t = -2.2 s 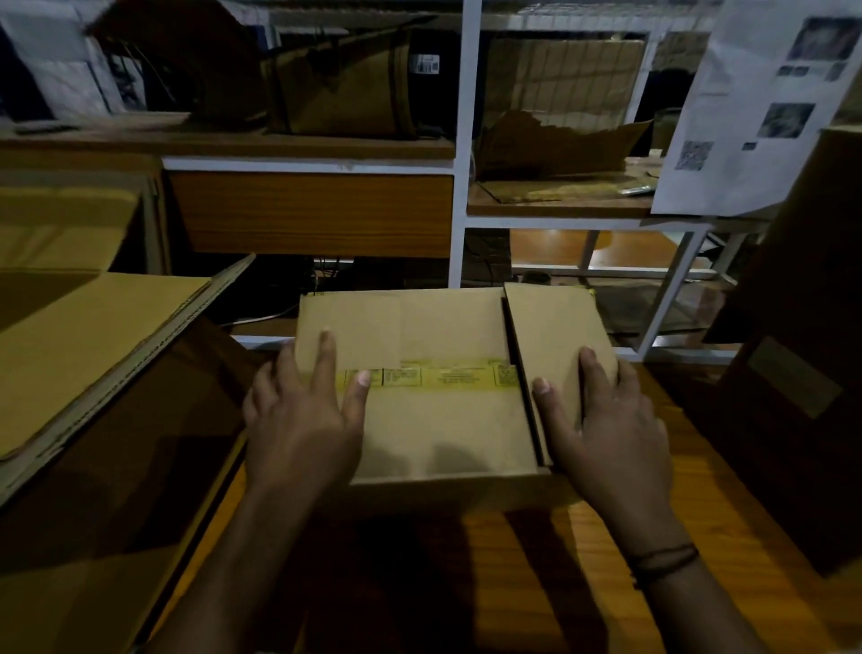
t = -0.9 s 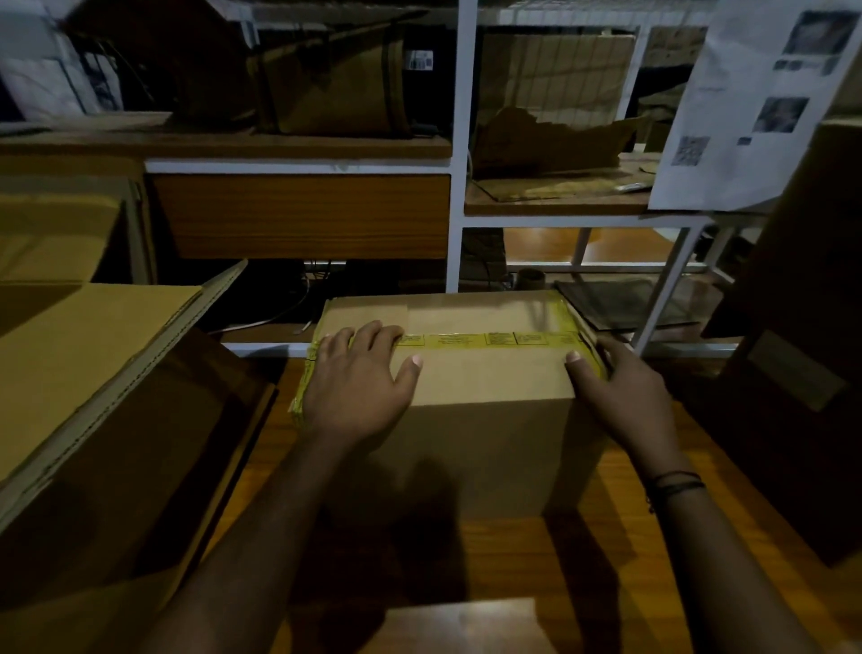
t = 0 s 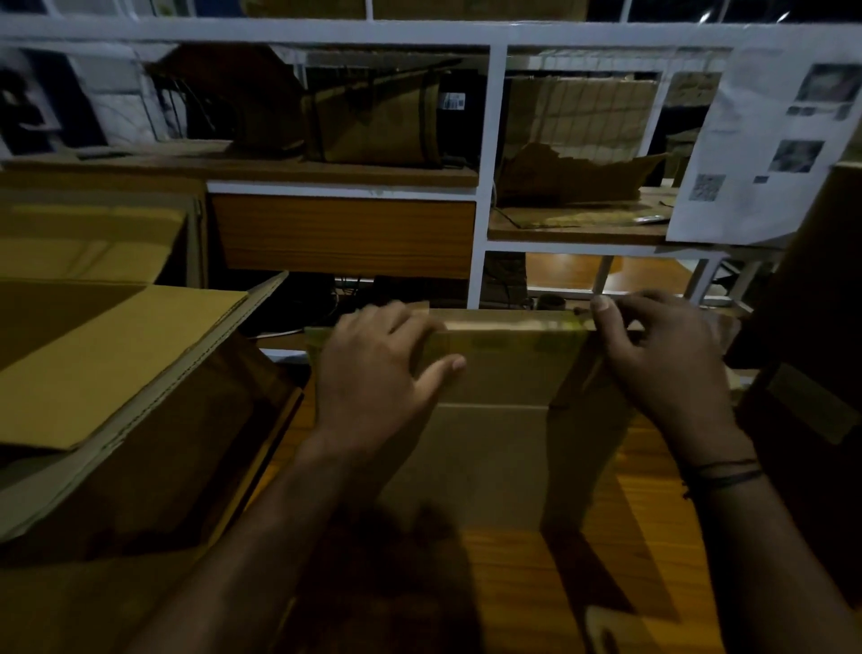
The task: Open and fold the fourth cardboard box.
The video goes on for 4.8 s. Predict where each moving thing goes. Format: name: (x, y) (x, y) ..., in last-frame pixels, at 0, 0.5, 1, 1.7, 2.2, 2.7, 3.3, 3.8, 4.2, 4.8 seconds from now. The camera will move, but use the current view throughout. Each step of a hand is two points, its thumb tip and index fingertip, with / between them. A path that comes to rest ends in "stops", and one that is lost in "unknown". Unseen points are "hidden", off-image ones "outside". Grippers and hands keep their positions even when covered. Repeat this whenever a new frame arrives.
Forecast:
plain cardboard box with yellow tape: (471, 421) (486, 407) (484, 403) (478, 404) (479, 403) (479, 388) (476, 396) (470, 380) (462, 376) (466, 391)
left hand: (465, 354)/(435, 324) (483, 479)/(466, 378) (476, 463)/(460, 381) (432, 395)/(374, 349) (432, 397)/(392, 377) (441, 336)/(431, 281) (432, 343)/(426, 302) (448, 354)/(452, 352) (423, 376)/(404, 412) (421, 373)/(406, 408)
right hand: (596, 301)/(599, 320) (476, 473)/(477, 385) (462, 460)/(467, 397) (463, 458)/(470, 400) (453, 447)/(469, 403) (446, 406)/(474, 422) (450, 392)/(476, 426) (436, 377)/(451, 405) (442, 372)/(448, 401) (526, 374)/(532, 417)

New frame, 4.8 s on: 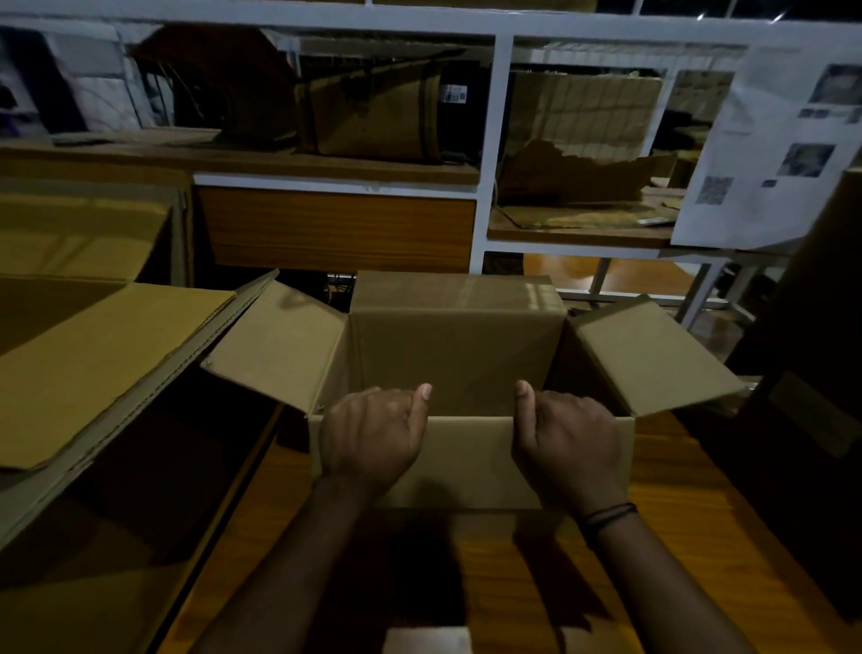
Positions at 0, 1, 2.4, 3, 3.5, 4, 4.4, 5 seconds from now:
plain cardboard box with yellow tape: (465, 402) (457, 415) (474, 424) (479, 417) (517, 274) (450, 174) (220, 146) outside
left hand: (418, 383)/(402, 419) (303, 380)/(325, 371) (375, 437)/(356, 384) (425, 455)/(364, 344) (439, 332)/(384, 177) (345, 245)/outside (69, 235)/outside outside
right hand: (528, 385)/(534, 429) (573, 388)/(617, 363) (543, 450)/(631, 371) (536, 465)/(580, 367) (581, 339)/(637, 227) (526, 263)/(595, 120) (327, 262)/(414, 108) outside

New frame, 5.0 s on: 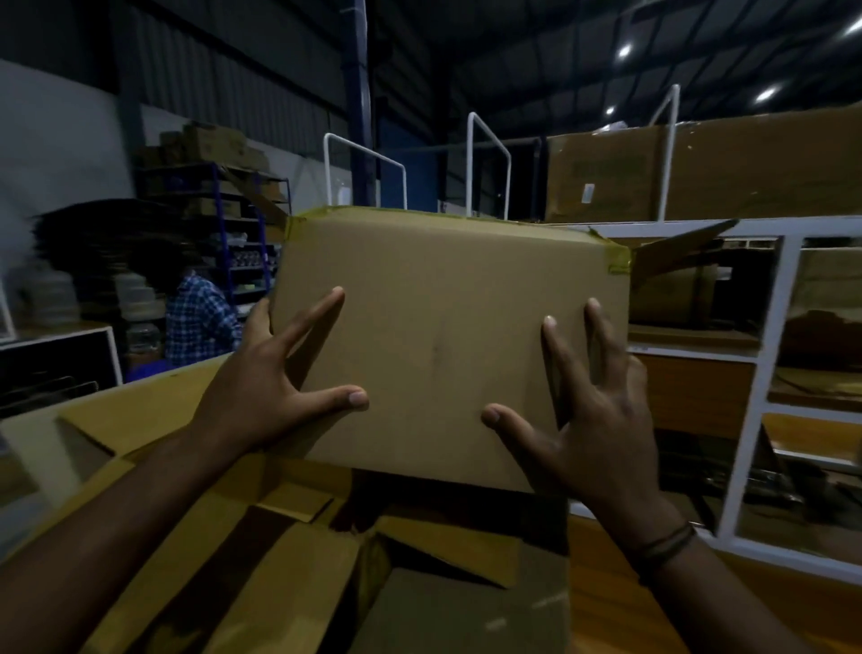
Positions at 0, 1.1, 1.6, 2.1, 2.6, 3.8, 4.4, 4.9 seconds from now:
plain cardboard box with yellow tape: (442, 348) (329, 355) (337, 422) (344, 439) (321, 440) (339, 457) (342, 450) (353, 456)
left hand: (365, 399)/(332, 285) (194, 404)/(171, 313) (201, 450)/(166, 360) (219, 422)/(201, 389) (130, 348)/(164, 407) (219, 447)/(237, 446) (256, 444)/(277, 448) (240, 430)/(240, 404)
right hand: (493, 414)/(549, 321) (279, 446)/(320, 346) (304, 477)/(330, 389) (317, 443)/(383, 409) (309, 441)/(319, 482) (290, 461)/(334, 519) (227, 447)/(258, 488) (319, 453)/(371, 464)

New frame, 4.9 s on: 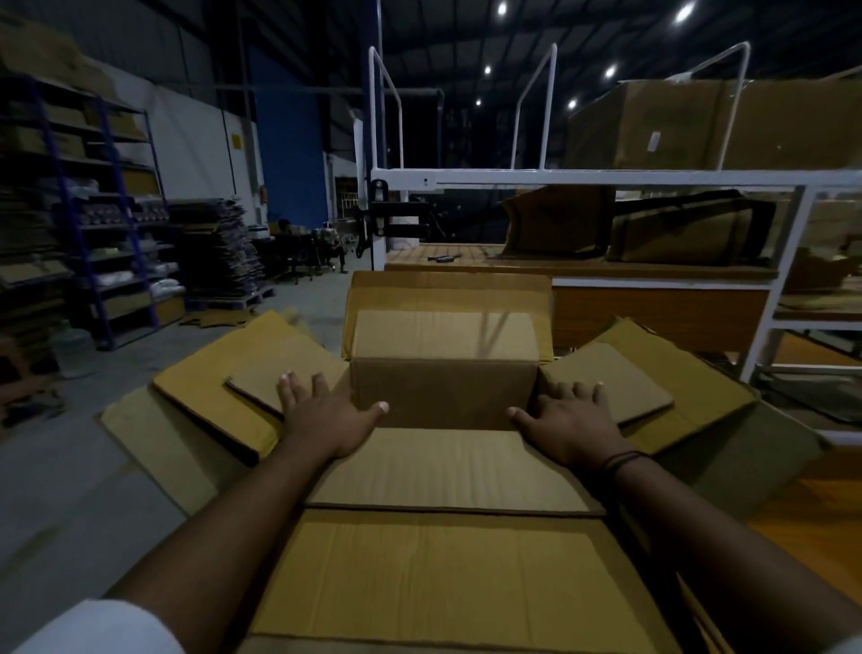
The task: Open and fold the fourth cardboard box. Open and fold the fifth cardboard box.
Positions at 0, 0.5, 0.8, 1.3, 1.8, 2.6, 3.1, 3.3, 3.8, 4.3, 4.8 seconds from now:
plain cardboard box with yellow tape: (447, 415) (441, 414) (447, 394) (447, 394) (447, 394) hidden hidden hidden hidden hidden hidden
left hand: (389, 400)/(351, 374) (395, 404)/(350, 388) (487, 380)/(448, 378) (753, 353)/(707, 342) outside outside outside outside outside outside outside
right hand: (506, 408)/(534, 412) (512, 410)/(535, 431) (537, 409)/(551, 398) (750, 370)/(762, 368) outside outside outside outside outside outside outside

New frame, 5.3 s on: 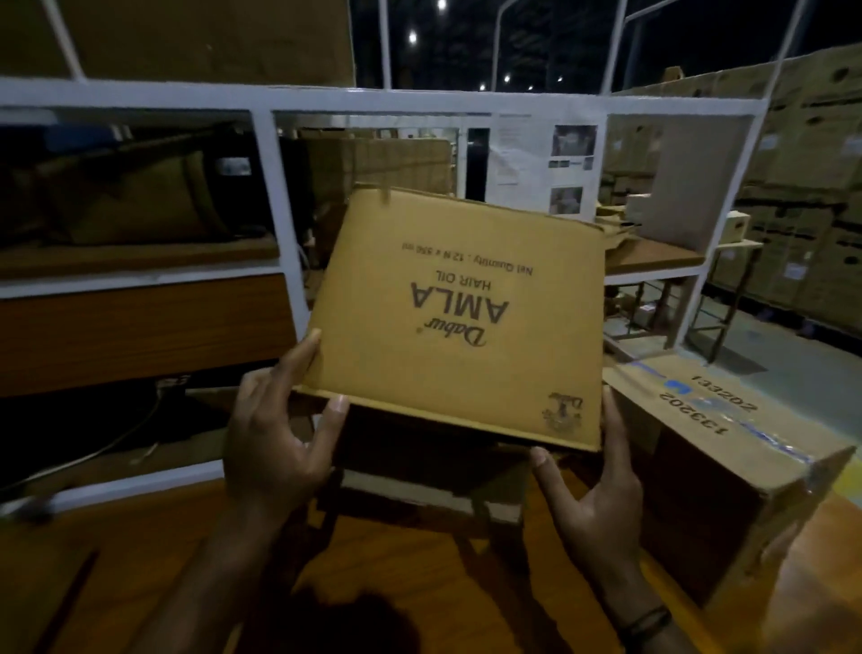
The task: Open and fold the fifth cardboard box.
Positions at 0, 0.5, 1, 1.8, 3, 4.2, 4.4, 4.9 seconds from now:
Dabur Amla printed cardboard box: (458, 337) (377, 496) (350, 586) (380, 520) (375, 516) (348, 522) (348, 527) (357, 522)
left hand: (336, 392)/(312, 334) (199, 427)/(180, 364) (223, 450)/(221, 421) (284, 437)/(253, 384) (294, 414)/(297, 392) (356, 576)/(336, 542) (356, 571)/(328, 558) (334, 559)/(297, 563)
right hand: (538, 444)/(608, 384) (533, 415)/(579, 381) (398, 481)/(471, 399) (459, 381)/(458, 389) (458, 388)/(447, 355) (346, 564)/(348, 544) (351, 558)/(359, 543) (434, 514)/(447, 506)

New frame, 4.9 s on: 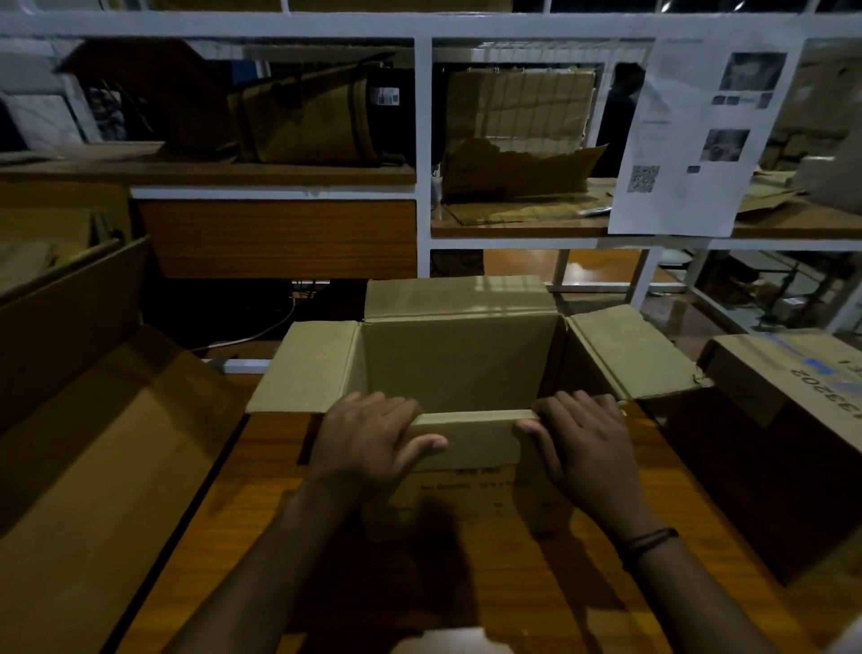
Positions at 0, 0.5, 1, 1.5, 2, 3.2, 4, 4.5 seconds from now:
left hand: (443, 428)/(411, 427) (443, 430)/(413, 429) (394, 388)/(407, 377) (283, 366)/(320, 345) (374, 443)/(367, 403) (375, 431)/(360, 380) (361, 418)/(333, 373) (368, 409)/(345, 369)
right hand: (529, 415)/(539, 416) (534, 425)/(547, 420) (549, 434)/(551, 405) (655, 347)/(636, 331) (556, 406)/(549, 393) (563, 417)/(566, 383) (574, 416)/(580, 384) (570, 407)/(577, 383)

